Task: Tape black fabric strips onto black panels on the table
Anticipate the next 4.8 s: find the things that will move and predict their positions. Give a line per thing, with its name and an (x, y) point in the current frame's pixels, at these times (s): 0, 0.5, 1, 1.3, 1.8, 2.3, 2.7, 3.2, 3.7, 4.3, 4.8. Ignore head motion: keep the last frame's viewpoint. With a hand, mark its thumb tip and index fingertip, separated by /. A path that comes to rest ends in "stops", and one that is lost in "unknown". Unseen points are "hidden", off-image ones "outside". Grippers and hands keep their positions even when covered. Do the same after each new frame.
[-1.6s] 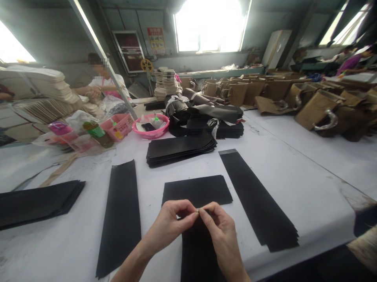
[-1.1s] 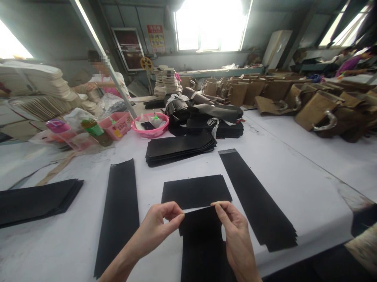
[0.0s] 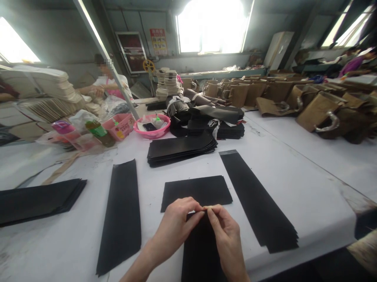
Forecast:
black fabric strip with folded end: (202, 255) (208, 247) (206, 239) (206, 241) (206, 238) (209, 239) (204, 244) (195, 238) (186, 233) (191, 188) (219, 123)
left hand: (202, 212)/(204, 214) (187, 212)/(189, 217) (195, 202)/(196, 209) (196, 203)/(197, 213) (195, 200)/(197, 213) (194, 201)/(196, 212) (199, 205)/(204, 212) (194, 202)/(200, 208) (187, 200)/(196, 206) (186, 217)/(180, 178) (162, 178)/(166, 165)
right hand: (210, 211)/(204, 208) (222, 208)/(218, 206) (229, 203)/(222, 196) (225, 202)/(218, 203) (233, 200)/(220, 199) (230, 195)/(222, 196) (214, 201)/(214, 209) (211, 201)/(212, 207) (227, 191)/(226, 186) (230, 124)/(235, 120) unknown

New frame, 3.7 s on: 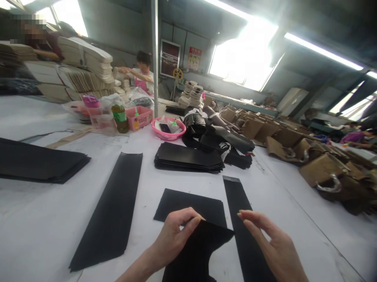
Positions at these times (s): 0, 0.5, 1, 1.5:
black fabric strip with folded end: (193, 255) (213, 209) (244, 154) (187, 151)
left hand: (201, 219)/(206, 228) (191, 236)/(192, 191) (174, 185)/(176, 172) (154, 149)/(155, 151)
right hand: (238, 223)/(235, 217) (279, 169)/(276, 163) unknown

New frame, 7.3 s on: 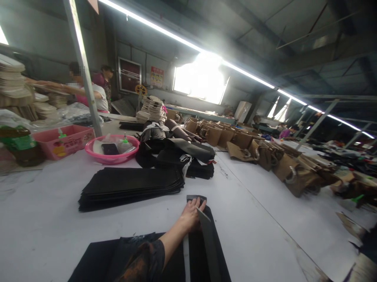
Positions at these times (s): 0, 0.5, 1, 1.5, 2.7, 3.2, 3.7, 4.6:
black fabric strip with taped end: (211, 249) (199, 274) outside outside outside outside outside outside
left hand: (208, 223)/(206, 203) (203, 214)/(200, 196) (203, 217)/(196, 201) (201, 212)/(198, 198) outside/(193, 259) unknown

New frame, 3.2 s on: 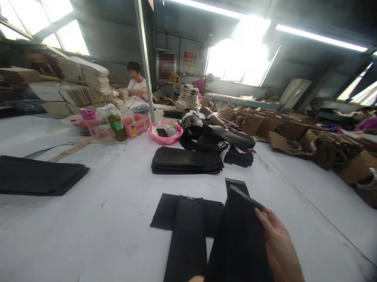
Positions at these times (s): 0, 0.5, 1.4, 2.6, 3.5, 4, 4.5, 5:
black fabric strip with taped end: (239, 247) (193, 235) (187, 231) (189, 224) (189, 224) (190, 225) (190, 225) (189, 229)
right hand: (256, 211)/(255, 206) (207, 206)/(206, 206) (200, 210)/(202, 218) (202, 205)/(204, 215) stops

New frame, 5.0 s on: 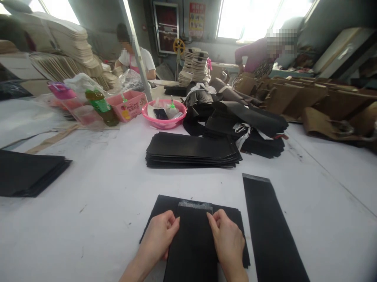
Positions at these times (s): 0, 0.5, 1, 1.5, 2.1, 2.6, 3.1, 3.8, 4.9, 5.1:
black fabric strip with taped end: (192, 249) (192, 253) (192, 253) (192, 255) (190, 262) (190, 262) (189, 264) (190, 262) stops
left hand: (178, 216)/(174, 230) (178, 216)/(174, 229) (178, 217)/(174, 229) (178, 216)/(174, 228) (183, 222)/(191, 214) (184, 214)/(187, 216) (187, 209)/(194, 205) (187, 212)/(194, 205) (188, 214)/(197, 205) (189, 214)/(198, 205)
right hand: (211, 213)/(214, 225) (210, 213)/(214, 224) (210, 213)/(214, 225) (212, 213)/(217, 220) (214, 214)/(217, 221) (203, 208)/(201, 204) (204, 210)/(199, 199) (201, 210)/(198, 210) (204, 212)/(201, 211) (205, 213)/(200, 210)

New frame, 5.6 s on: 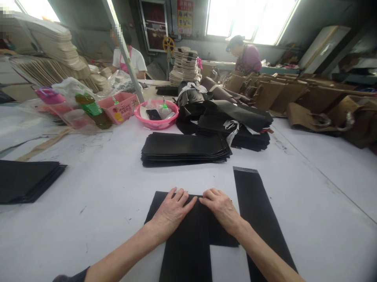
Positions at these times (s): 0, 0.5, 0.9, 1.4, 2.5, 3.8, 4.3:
left hand: (185, 205)/(197, 197) (185, 204)/(198, 197) (187, 205)/(198, 198) (188, 205)/(201, 198) (182, 205)/(189, 199) (173, 204)/(179, 199) (173, 203)/(179, 198)
right hand: (204, 204)/(200, 202) (205, 202)/(201, 201) (206, 203)/(202, 202) (209, 204)/(203, 201) (201, 202)/(197, 197) (192, 207)/(182, 197) (193, 205)/(184, 197)

